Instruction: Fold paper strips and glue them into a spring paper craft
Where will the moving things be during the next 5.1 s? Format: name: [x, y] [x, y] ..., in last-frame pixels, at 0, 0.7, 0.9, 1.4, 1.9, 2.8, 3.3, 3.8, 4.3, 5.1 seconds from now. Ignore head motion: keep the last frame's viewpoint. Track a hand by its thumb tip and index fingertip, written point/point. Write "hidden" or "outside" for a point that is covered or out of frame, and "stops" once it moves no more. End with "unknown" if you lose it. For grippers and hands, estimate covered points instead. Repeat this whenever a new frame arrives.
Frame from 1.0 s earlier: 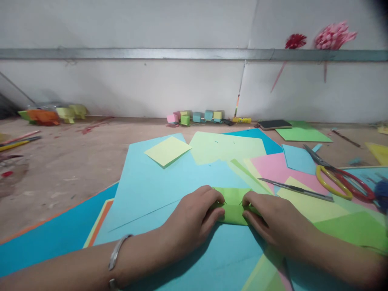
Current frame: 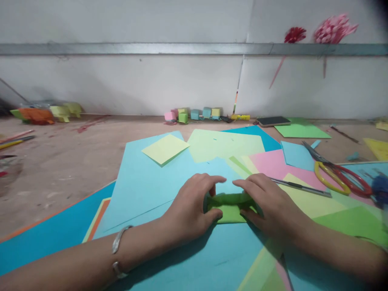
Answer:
bright green folded paper: [230, 209] [233, 216] [233, 215] [231, 203] [243, 177] [249, 204] [256, 215] [277, 210] [279, 215] [271, 229]
left hand: [214, 208]/[224, 186] [223, 218]/[217, 226] [221, 217]/[215, 226] [216, 203]/[215, 206] [262, 190]/[255, 171] [229, 217]/[249, 205] [237, 246]/[264, 235] [305, 223]/[284, 255] [293, 224]/[280, 259] [263, 217]/[263, 230]
right hand: [248, 201]/[233, 188] [252, 227]/[246, 233] [258, 226]/[244, 225] [258, 209]/[246, 205] [261, 213]/[254, 199] [278, 200]/[269, 209] [282, 203]/[275, 213] [297, 200]/[294, 210] [297, 204]/[301, 226] [277, 207]/[279, 200]

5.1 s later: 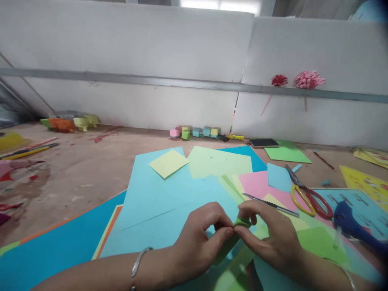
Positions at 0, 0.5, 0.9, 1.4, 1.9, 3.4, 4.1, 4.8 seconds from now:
bright green folded paper: [233, 236] [232, 247] [230, 227] [230, 235] [222, 249] [232, 210] [236, 213] [237, 220]
left hand: [231, 228]/[229, 237] [233, 240]/[233, 249] [224, 218]/[224, 227] [229, 223]/[228, 232] [230, 224]/[227, 234] [218, 214]/[234, 207] [216, 217]/[235, 210] [230, 222]/[237, 220]
right hand: [239, 222]/[241, 218] [241, 235]/[242, 246] [231, 232]/[235, 217] [234, 233]/[233, 234] [236, 230]/[235, 240] [248, 211]/[241, 213] [245, 212]/[250, 217] [241, 218]/[246, 225]

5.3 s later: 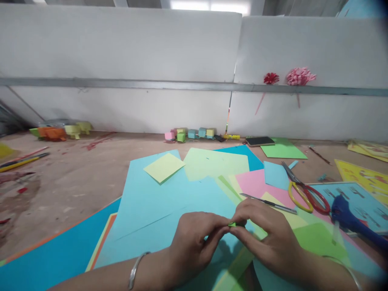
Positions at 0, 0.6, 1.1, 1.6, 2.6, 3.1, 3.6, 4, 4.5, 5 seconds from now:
bright green folded paper: [232, 226] [233, 221] [233, 218] [225, 240] [218, 253] [221, 245] [222, 251] [204, 198] [215, 208] [218, 197]
left hand: [228, 226]/[232, 226] [231, 236]/[236, 237] [226, 217]/[230, 224] [230, 227]/[233, 236] [224, 220]/[226, 228] [223, 208]/[219, 214] [228, 215]/[221, 222] [202, 177]/[195, 185] [211, 189]/[207, 190] [213, 194]/[209, 188]
right hand: [234, 225]/[235, 228] [239, 228]/[241, 240] [245, 208]/[249, 219] [237, 215]/[240, 226] [226, 230]/[238, 246] [222, 225]/[238, 244] [219, 229]/[239, 242] [218, 242]/[228, 261] [224, 222]/[223, 216] [230, 197]/[232, 201]

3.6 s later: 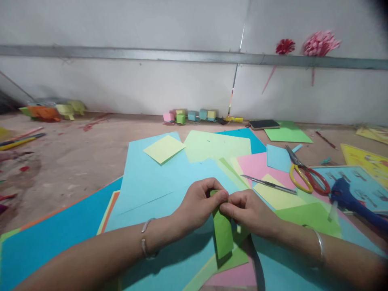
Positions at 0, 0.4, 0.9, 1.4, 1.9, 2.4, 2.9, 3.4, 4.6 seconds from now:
bright green folded paper: [222, 225] [205, 177] [216, 186] [220, 176] [225, 181] [224, 181] [224, 180] [220, 175] [220, 181]
left hand: [230, 193]/[222, 199] [203, 156]/[196, 165] [212, 168]/[208, 170] [214, 173]/[210, 168] [211, 183]/[213, 184] [208, 186]/[215, 190] [205, 180]/[213, 182] [205, 176]/[213, 164] [207, 187]/[212, 175]
right hand: [220, 206]/[239, 217] [219, 217]/[228, 233] [225, 200]/[224, 194] [232, 177]/[233, 181] [236, 172]/[235, 168] [238, 171]/[238, 171] [238, 171]/[240, 173] [242, 168]/[242, 167] [234, 189]/[228, 187]

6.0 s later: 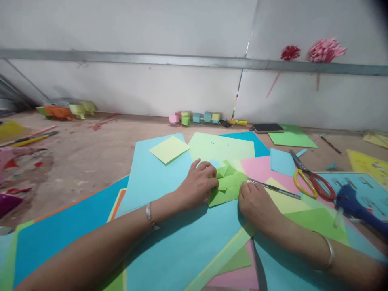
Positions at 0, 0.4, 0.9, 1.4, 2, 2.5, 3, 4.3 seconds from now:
bright green folded paper: [226, 184] [222, 185] [221, 182] [220, 183] [222, 181] [222, 184] [222, 183] [217, 185]
slim metal craft knife: [275, 188] [275, 188] [274, 187] [260, 177] [279, 175] stops
left hand: [209, 186]/[216, 190] [187, 201]/[196, 203] [215, 204]/[214, 203] [212, 204]/[212, 205] [219, 209]/[214, 198] [210, 188]/[207, 192] [216, 190]/[209, 188] [185, 194]/[183, 186]
right hand: [249, 196]/[245, 202] [249, 196]/[245, 202] [264, 189]/[260, 195] [273, 190]/[268, 191] [240, 187]/[240, 193] [239, 186]/[237, 188] [237, 188]/[237, 184] [254, 202]/[251, 211]

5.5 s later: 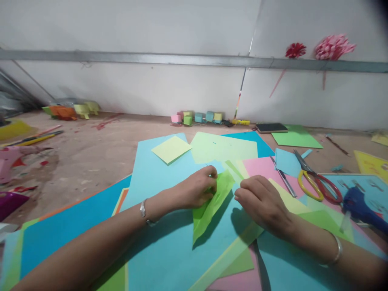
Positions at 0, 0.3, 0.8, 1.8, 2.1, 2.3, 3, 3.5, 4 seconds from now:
left hand: [209, 194]/[215, 195] [214, 196]/[212, 199] [223, 212]/[205, 210] [209, 210]/[211, 208] [208, 210]/[210, 209] [208, 212]/[210, 208] [192, 223]/[213, 206] [206, 221]/[215, 206] [195, 240]/[200, 204]
right hand: [240, 193]/[235, 196] [232, 204]/[236, 211] [228, 211]/[231, 216] [235, 211]/[227, 209] [248, 202]/[235, 195] [254, 193]/[246, 190] [244, 207]/[226, 200] stops

